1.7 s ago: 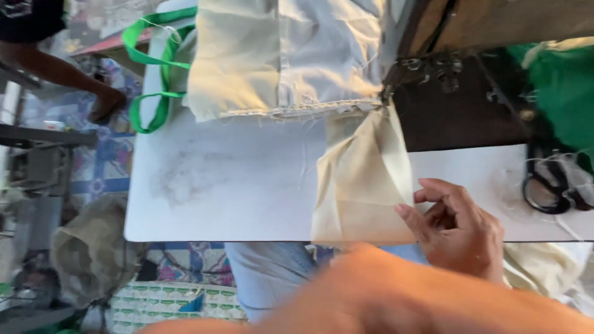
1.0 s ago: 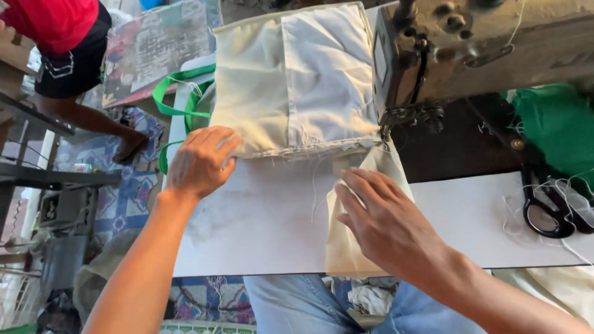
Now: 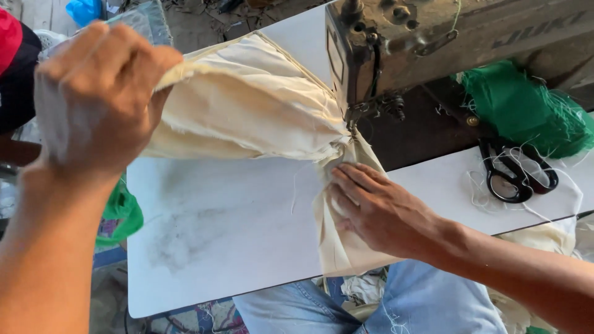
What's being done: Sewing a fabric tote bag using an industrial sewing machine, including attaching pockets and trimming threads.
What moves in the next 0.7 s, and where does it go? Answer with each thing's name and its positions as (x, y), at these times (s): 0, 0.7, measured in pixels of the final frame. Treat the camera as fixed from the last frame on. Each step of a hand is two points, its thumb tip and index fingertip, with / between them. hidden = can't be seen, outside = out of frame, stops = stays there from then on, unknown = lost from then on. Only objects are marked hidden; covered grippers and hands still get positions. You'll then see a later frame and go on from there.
cream tote bag with white pocket and green handles: (237, 107) (260, 206)
left hand: (180, 40)/(155, 64) (270, 304)/(279, 298)
right hand: (334, 225)/(332, 189) (316, 283)/(306, 269)

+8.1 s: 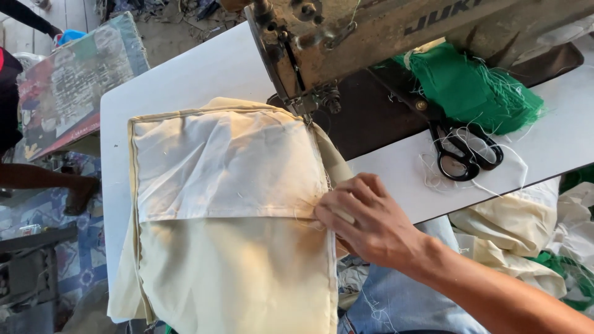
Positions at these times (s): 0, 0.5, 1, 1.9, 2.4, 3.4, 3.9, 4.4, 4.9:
cream tote bag with white pocket and green handles: (230, 220) (235, 229) (232, 224) (234, 232) (234, 233) (245, 244) (247, 229) (239, 232) (249, 238)
right hand: (322, 220)/(320, 218) (333, 236)/(329, 228) (334, 227)/(329, 223) (346, 170)/(341, 166) (328, 138)/(324, 137) (313, 151)/(319, 151) (313, 151)/(310, 141) (377, 276)/(385, 241) (367, 320)/(366, 326)

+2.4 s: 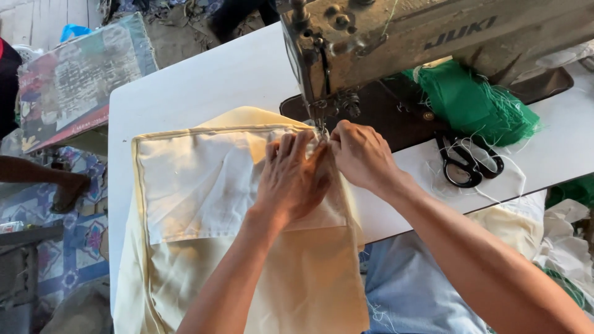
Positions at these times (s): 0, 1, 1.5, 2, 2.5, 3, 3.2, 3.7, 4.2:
cream tote bag with white pocket and green handles: (243, 234) (253, 245) (256, 230) (251, 232) (264, 237) (265, 243) (264, 241) (257, 233) (262, 231)
left hand: (327, 179)/(323, 146) (328, 179)/(321, 146) (320, 165)/(318, 137) (346, 324)/outside (357, 317)/(369, 330) (366, 319)/(379, 333) (360, 328)/(363, 320) (365, 294)/(343, 284) (368, 305)/(372, 319)
right hand: (340, 144)/(336, 144) (327, 156)/(330, 157) (326, 156)/(322, 147) (385, 278)/(392, 245) (375, 321)/(374, 326) (380, 324)/outside (379, 324)/outside (373, 312)/outside (375, 317)/outside

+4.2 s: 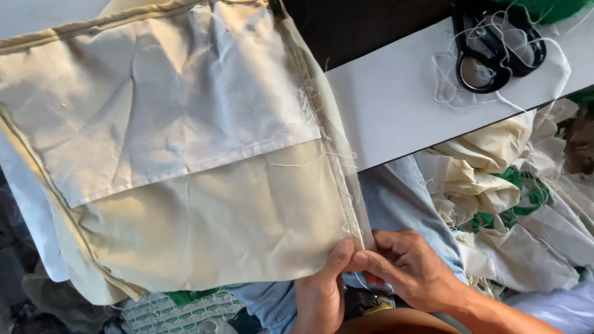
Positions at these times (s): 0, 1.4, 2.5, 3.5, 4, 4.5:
cream tote bag with white pocket and green handles: (200, 170) (206, 170) (200, 167) (189, 171) (173, 185) (178, 176)
left hand: (350, 244)/(355, 256) (360, 247)/(349, 238) (355, 249)/(338, 233) (368, 248)/(318, 213) (361, 248)/(358, 247) (363, 250)/(352, 227)
right hand: (358, 254)/(378, 275) (372, 245)/(372, 258) (373, 269)/(377, 274) (317, 53)/(304, 55) (318, 143)/(335, 159) (308, 61)/(324, 68)

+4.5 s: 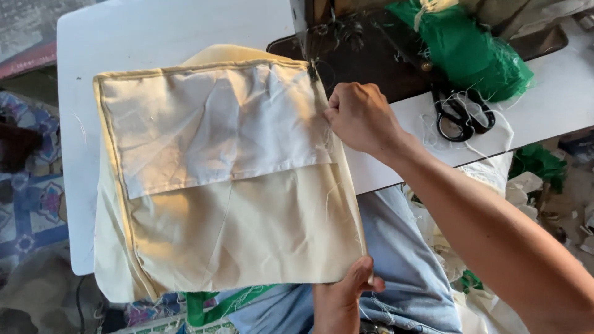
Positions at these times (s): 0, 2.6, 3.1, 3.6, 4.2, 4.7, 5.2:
cream tote bag with white pocket and green handles: (232, 180) (231, 175) (233, 174) (235, 162) (234, 155) stops
right hand: (334, 112)/(347, 117) (329, 124)/(326, 127) (333, 140)/(341, 137) (326, 121)/(325, 103) (344, 112)/(350, 118) (348, 124)/(334, 128) (347, 135)/(331, 107)

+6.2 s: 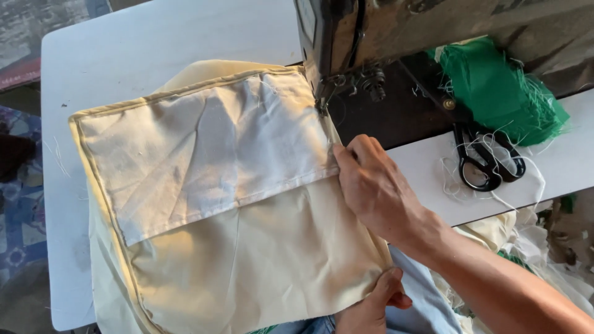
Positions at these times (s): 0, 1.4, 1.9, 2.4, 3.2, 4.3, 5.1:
cream tote bag with white pocket and green handles: (235, 207) (219, 170) (223, 171) (217, 151) (219, 149) (216, 154) (224, 149)
left hand: (400, 273)/(399, 298) (374, 240)/(374, 265) (373, 240)/(377, 264) (362, 208)/(370, 230) (361, 203)/(354, 204) (362, 227)/(351, 211) (360, 211)/(357, 211)
right hand: (347, 167)/(339, 152) (337, 151)/(338, 143) (342, 167)/(338, 150) (335, 147)/(332, 143) (376, 181)/(371, 164) (367, 224)/(359, 213) (381, 198)/(379, 205)

